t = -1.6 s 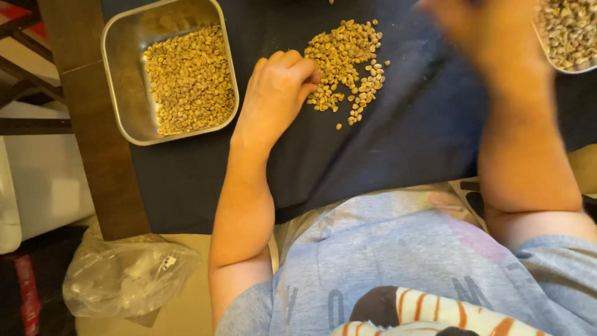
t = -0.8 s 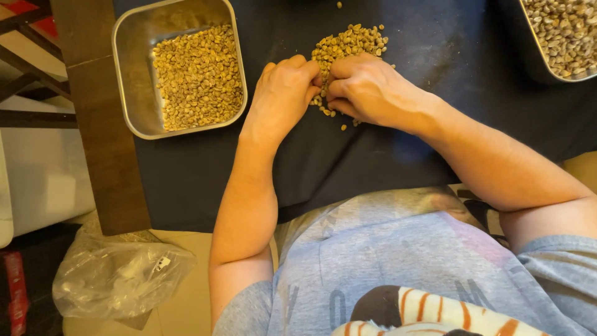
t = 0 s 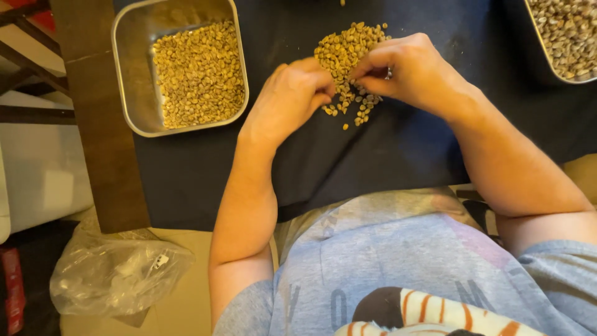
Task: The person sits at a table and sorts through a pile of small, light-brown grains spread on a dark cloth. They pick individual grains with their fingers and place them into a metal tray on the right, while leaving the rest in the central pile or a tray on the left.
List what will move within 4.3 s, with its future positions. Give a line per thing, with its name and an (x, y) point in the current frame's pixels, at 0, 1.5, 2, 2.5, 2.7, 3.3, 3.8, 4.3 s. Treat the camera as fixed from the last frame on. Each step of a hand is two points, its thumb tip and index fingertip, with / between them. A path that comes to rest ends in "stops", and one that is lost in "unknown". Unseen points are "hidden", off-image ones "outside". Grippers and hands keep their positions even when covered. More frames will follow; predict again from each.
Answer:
left hand: (327, 97)/(325, 94) (336, 68)/(336, 61) (340, 84)/(355, 68) (343, 91)/(359, 60) (341, 89)/(356, 61) (361, 84)/(361, 54) (367, 97)/(369, 59) (366, 96)/(358, 72)

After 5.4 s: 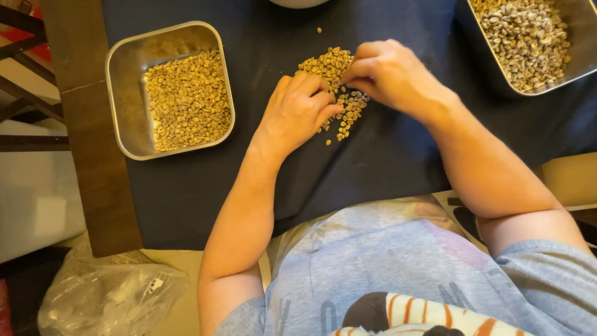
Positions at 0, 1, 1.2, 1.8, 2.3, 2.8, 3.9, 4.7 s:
pile of light-brown grains: (338, 89) (339, 90) (338, 91) (338, 91) (338, 91) (331, 91) (325, 88) (327, 85)
left hand: (342, 109)/(329, 104) (316, 96)/(320, 87) (316, 97)/(322, 88) (317, 93)/(323, 88) (317, 90)/(323, 84) (304, 91)/(305, 80) (310, 108)/(306, 100) (309, 107)/(304, 101)
right hand: (347, 82)/(347, 81) outside outside (379, 70)/(378, 64) (368, 77)/(369, 74) (357, 82)/(364, 77) (323, 98)/(322, 95) (315, 106)/(318, 102)

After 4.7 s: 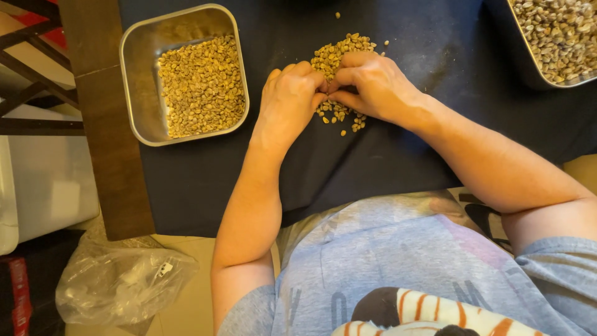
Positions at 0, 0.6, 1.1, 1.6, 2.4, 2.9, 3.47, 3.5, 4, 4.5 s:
left hand: (324, 97)/(318, 91) (321, 97)/(319, 94) (329, 95)/(321, 92) (324, 95)/(318, 90) (323, 90)/(322, 86) (337, 108)/(330, 104) (335, 106)/(327, 103) (334, 107)/(326, 104) (337, 104)/(334, 103) (339, 109)/(335, 105)

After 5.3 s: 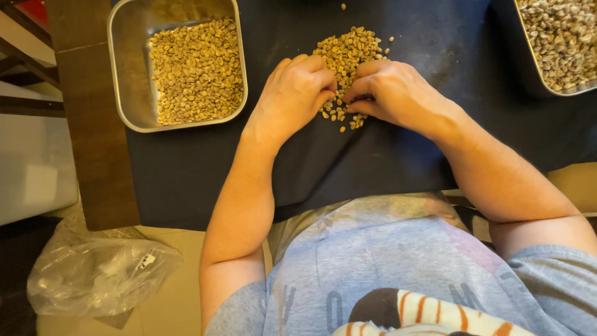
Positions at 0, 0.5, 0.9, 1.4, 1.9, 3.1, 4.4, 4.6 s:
pile of light-brown grains: (347, 73) (346, 73) (345, 68) (345, 70) (355, 74) (360, 76) stops
left hand: (332, 95)/(326, 94) (327, 94)/(324, 92) (331, 121)/(333, 114) (326, 116)/(332, 116) (337, 128)/(326, 118) (351, 89)/(352, 85) (341, 92)/(343, 82) (340, 93)/(342, 82)
right hand: (348, 110)/(348, 104) (350, 109)/(356, 104) (352, 103)/(355, 104) (363, 76)/(363, 82) (411, 35)/(409, 35) outside/(583, 5) (396, 47)/(397, 37) (390, 54)/(391, 42)

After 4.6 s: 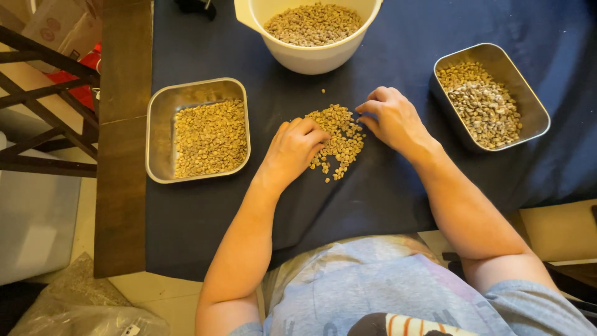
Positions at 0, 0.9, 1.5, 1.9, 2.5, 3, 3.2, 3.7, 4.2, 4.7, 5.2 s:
left hand: (324, 148)/(325, 140) (320, 144)/(323, 136) (320, 146)/(324, 137) (320, 146)/(324, 138) (320, 149)/(326, 138) (340, 158)/(338, 139) (332, 151)/(326, 138) (318, 143)/(321, 135) (317, 137)/(331, 126) (336, 138)/(336, 118) (338, 140)/(339, 116)
right hand: (362, 120)/(362, 111) (362, 111)/(352, 113) (365, 112)/(350, 113) (359, 115)/(350, 114) (351, 129)/(346, 120) (343, 136)/(341, 127) (345, 133)/(343, 128) (357, 118)/(352, 114) (353, 118)/(350, 114) (341, 113)/(336, 106) (340, 117)/(336, 110)

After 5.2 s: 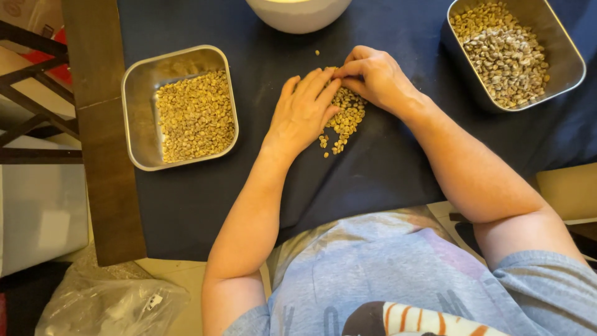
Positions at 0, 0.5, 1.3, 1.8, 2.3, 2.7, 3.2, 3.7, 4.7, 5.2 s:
pile of light-brown grains: (340, 110) (339, 106) (338, 104) (339, 104) (339, 105) (340, 105) (340, 105) (339, 108) (333, 112) (328, 111)
left hand: (337, 109)/(337, 82) (339, 118)/(334, 97) (348, 125)/(337, 101) (348, 124)/(341, 95) (347, 124)/(338, 97) (347, 125)/(333, 108) (343, 121)/(332, 105) (333, 114)/(335, 105) (319, 105)/(322, 95) (313, 101)/(316, 93)
right hand: (338, 83)/(332, 74) (353, 82)/(351, 76) (352, 75)/(348, 68) (354, 74)/(346, 64) (348, 84)/(348, 82) (340, 74)/(343, 71) (364, 61)/(362, 60) (476, 19)/(501, 19) (345, 101)/(344, 98) (343, 102)/(349, 95)

